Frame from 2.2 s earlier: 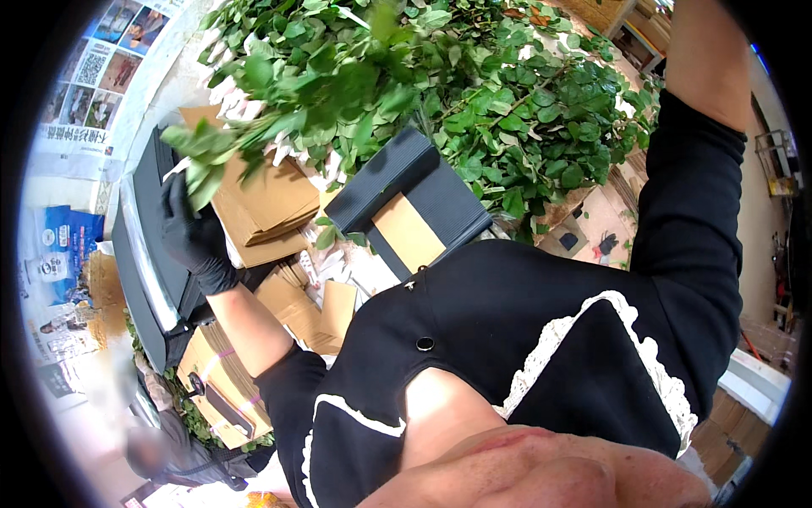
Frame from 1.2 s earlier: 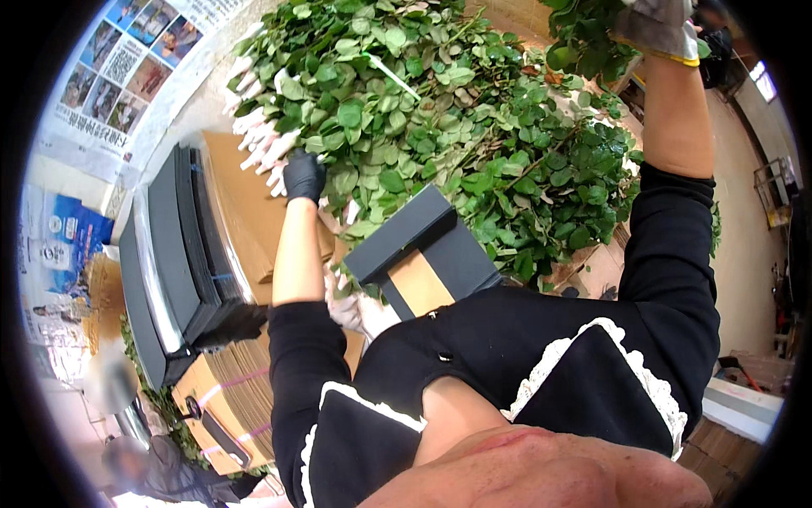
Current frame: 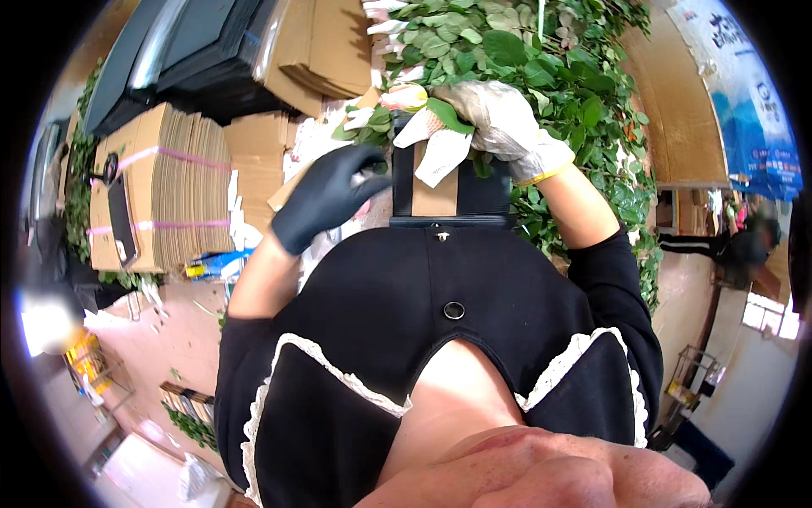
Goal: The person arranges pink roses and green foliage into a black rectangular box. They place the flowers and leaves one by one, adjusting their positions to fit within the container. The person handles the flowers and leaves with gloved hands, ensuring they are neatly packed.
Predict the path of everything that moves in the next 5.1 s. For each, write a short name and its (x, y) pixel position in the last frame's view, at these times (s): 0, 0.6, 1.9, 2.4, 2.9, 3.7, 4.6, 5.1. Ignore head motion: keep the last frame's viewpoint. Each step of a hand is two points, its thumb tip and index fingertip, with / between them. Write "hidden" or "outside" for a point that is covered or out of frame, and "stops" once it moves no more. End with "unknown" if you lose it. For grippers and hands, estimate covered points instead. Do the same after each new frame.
bunch of pink roses: (447, 121) (449, 98) (441, 173) (436, 177) (431, 179) (432, 188) stops
white rosebud sleeve: (440, 157) (339, 215) hidden hidden hidden hidden hidden hidden
left hand: (382, 173)/(372, 159) (341, 227)/(328, 205) (408, 202)/(431, 167) (431, 189)/(443, 166) (424, 207)/(435, 190) (420, 210)/(433, 187) (413, 200)/(419, 188) (416, 197)/(424, 165)
right hand: (461, 133)/(434, 90) (459, 106)/(439, 66) (458, 196)/(458, 174) (444, 209)/(448, 200) (457, 185)/(453, 171) (446, 180)/(448, 173) (537, 171)/(538, 162) (549, 124)/(550, 111)

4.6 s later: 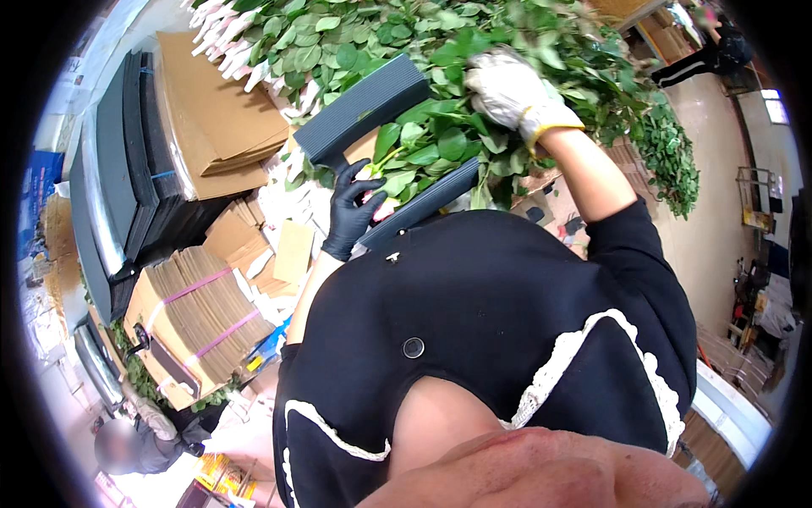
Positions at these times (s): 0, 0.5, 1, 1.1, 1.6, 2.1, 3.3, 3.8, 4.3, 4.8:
bunch of pink roses: (400, 171) (395, 177) (398, 179) (398, 184) (393, 189) (389, 176) (387, 174) (397, 193) (396, 186) (394, 184)
pink rose with leafy stem: hidden hidden (430, 13) (349, 86) (382, 146) (376, 147) hidden hidden (382, 171) (357, 144)
pink rose with leafy stem: hidden hidden hidden hidden hidden hidden hidden (372, 162) (385, 151) (381, 153)
left hand: (384, 198)/(381, 185) (384, 194)/(371, 162) (393, 192)/(371, 159) (393, 193)/(374, 163) (382, 192)/(371, 162) (372, 179)/(368, 164) (385, 180)/(373, 155) (383, 176)/(374, 154) (356, 158)/(358, 155) (389, 180)/(375, 151)
right hand: (479, 95)/(475, 85) (458, 43)/(451, 31) (472, 2)/outside (484, 58)/(466, 45) (475, 107)/(465, 99) (477, 112)/(482, 104) unknown

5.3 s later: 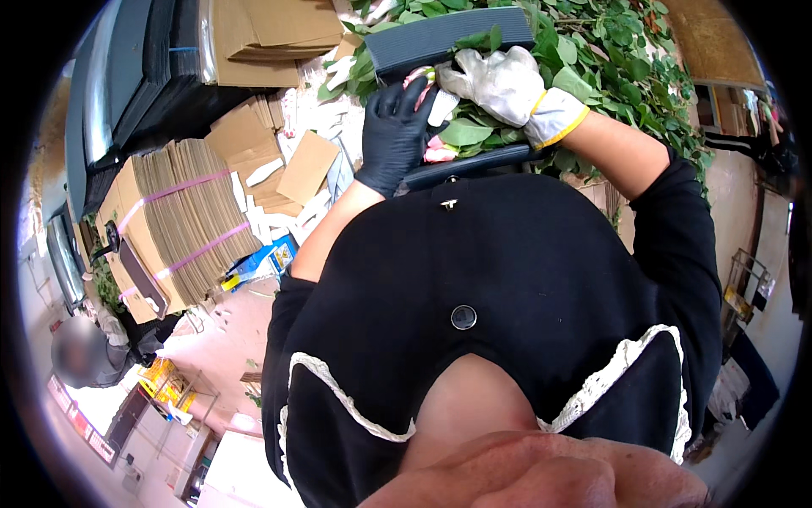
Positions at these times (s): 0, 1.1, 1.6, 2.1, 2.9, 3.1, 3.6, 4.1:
bunch of pink roses: (447, 142) (443, 137) (447, 134) (446, 127) (453, 131) (456, 127) (458, 139) (428, 132)
pink rose with leafy stem: (428, 79) (426, 81) (424, 80) (421, 78) hidden hidden hidden (411, 84)
pink rose with leafy stem: (445, 107) (437, 119) (443, 116) (444, 109) (447, 110) (445, 107) (435, 112) (423, 118)
small brown cardboard divider: (307, 168) (307, 168) (307, 168) (307, 168) (282, 184) (268, 168) (313, 120) (454, 109)
left hand: (438, 122)/(436, 88) (441, 143)/(437, 104) (444, 139)/(442, 102) (444, 134)/(440, 98) (457, 131)/(447, 124) (451, 127)/(446, 116) (452, 130)/(445, 95) (411, 137)/(409, 112)
right hand: (468, 80)/(446, 72) (458, 116)/(463, 110) (447, 85)/(440, 72) (444, 84)/(439, 71) (294, 156)/(285, 148) (291, 145)/(289, 134) (377, 93)/(377, 80) (468, 122)/(489, 127)

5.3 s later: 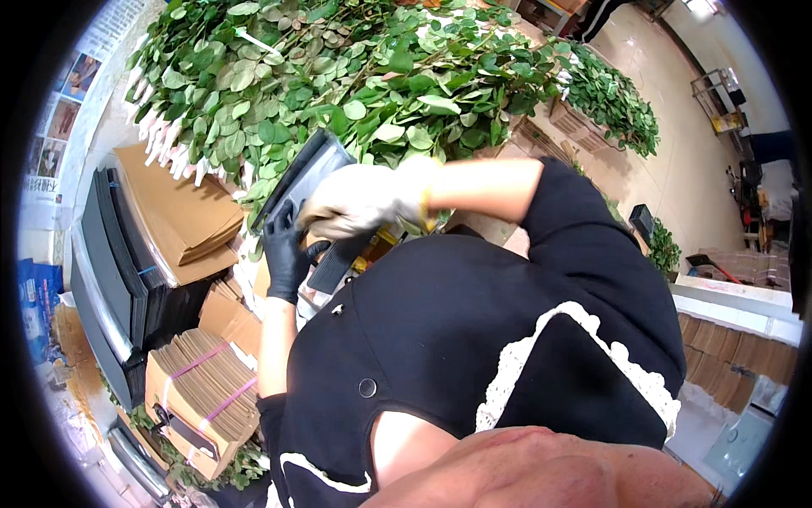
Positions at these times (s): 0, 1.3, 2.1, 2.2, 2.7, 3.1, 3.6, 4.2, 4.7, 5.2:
black corrugated flower box with clear film: (317, 210) (306, 200) (295, 240) (294, 244) (289, 242) (276, 237) (280, 231) (295, 242) (294, 239) (289, 228)
silver-gray stapler: hidden hidden hidden (306, 310) (303, 297) (294, 282) (311, 255) (337, 285) (331, 279) (291, 240)
left hand: (325, 244)/(304, 208) (323, 224)/(312, 205) (334, 266)/(311, 261) (347, 302)/(324, 295) (320, 300)/(302, 310) (315, 294)/(303, 269) (327, 280)/(314, 261) (334, 298)/(316, 276) (313, 294)/(308, 270) (281, 261)/(278, 241)
right hand: (332, 232)/(316, 225) (358, 144)/(329, 122) (289, 222)/(289, 208) (288, 221)/(288, 208) (289, 221)/(288, 208) (294, 222)/(279, 208) (297, 206)/(284, 207) (292, 198)/(279, 201) (295, 200)/(283, 201) (300, 207)/(285, 211)

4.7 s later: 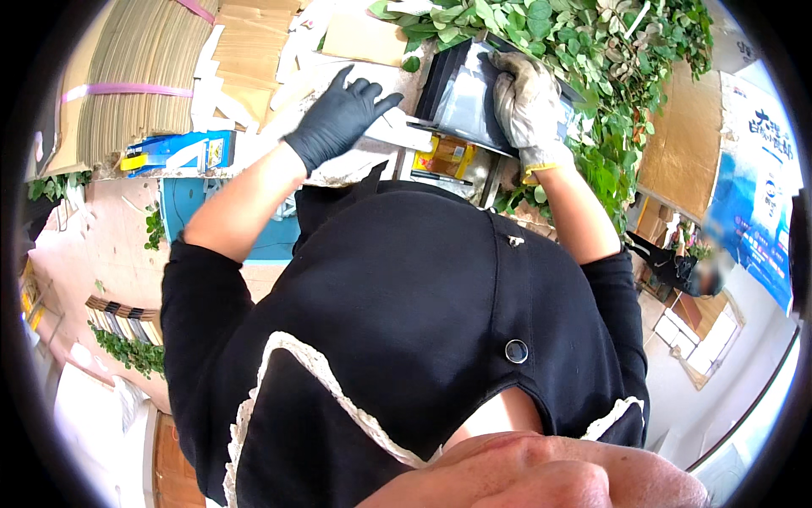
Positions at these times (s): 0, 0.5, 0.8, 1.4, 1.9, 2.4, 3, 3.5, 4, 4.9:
black corrugated flower box with clear film: (488, 99) (495, 106) (503, 108) (539, 109) (495, 98) (497, 97) (503, 101) stops
silver-gray stapler: (396, 130) (413, 55) (401, 30) (532, 77) (562, 138) (581, 128) (419, 153) (349, 158) hidden hidden
left hand: (356, 110)/(388, 92) (374, 48)/(400, 36) (369, 44)/(390, 12) (521, 115)/(512, 97) (514, 130)/(542, 110) (517, 121)/(546, 101) (371, 112)/(364, 76) (287, 181)/(264, 162) (250, 152)/(236, 133) (562, 62)/(554, 55)
right hand: (506, 76)/(502, 60) (499, 83)/(492, 65) (501, 82)/(492, 64) (537, 129)/(574, 82) (575, 172)/(568, 138) (595, 154)/(587, 129) (430, 182)/(426, 160) (347, 153)/(352, 140) (238, 156)/(240, 137) (528, 165)/(522, 163)

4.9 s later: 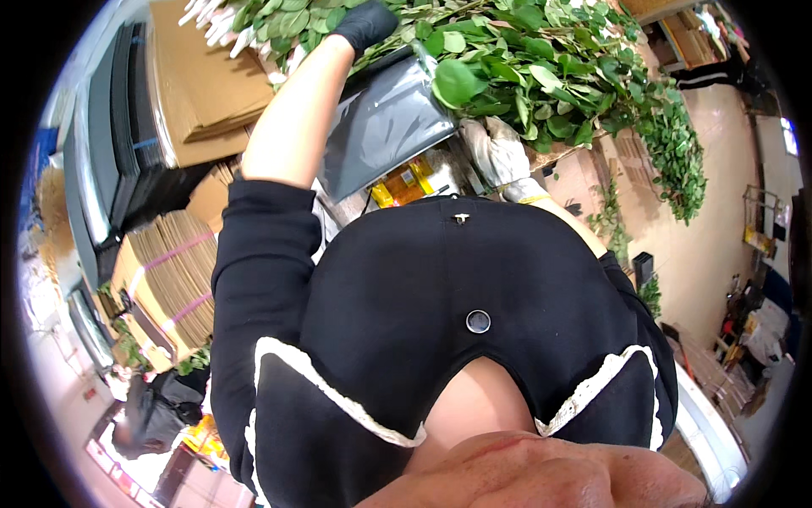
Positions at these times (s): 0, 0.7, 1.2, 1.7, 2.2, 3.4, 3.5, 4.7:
black corrugated flower box with clear film: (384, 124) (384, 124) (384, 124) (384, 124) (369, 120) (412, 57) (453, 70) (643, 354)
left hand: (400, 24)/(395, 24) (271, 101)/(275, 93) (319, 285)/(303, 275) (281, 267)/(285, 257) (325, 120)/(317, 94) (311, 101)/(347, 88) (298, 85)/(354, 62) (696, 352)/(709, 367)
right hand: (472, 128)/(474, 128) (463, 150)/(465, 152) (281, 282)/(282, 272) (301, 284)/(312, 286) (374, 133)/(395, 126) (414, 108)/outside unknown

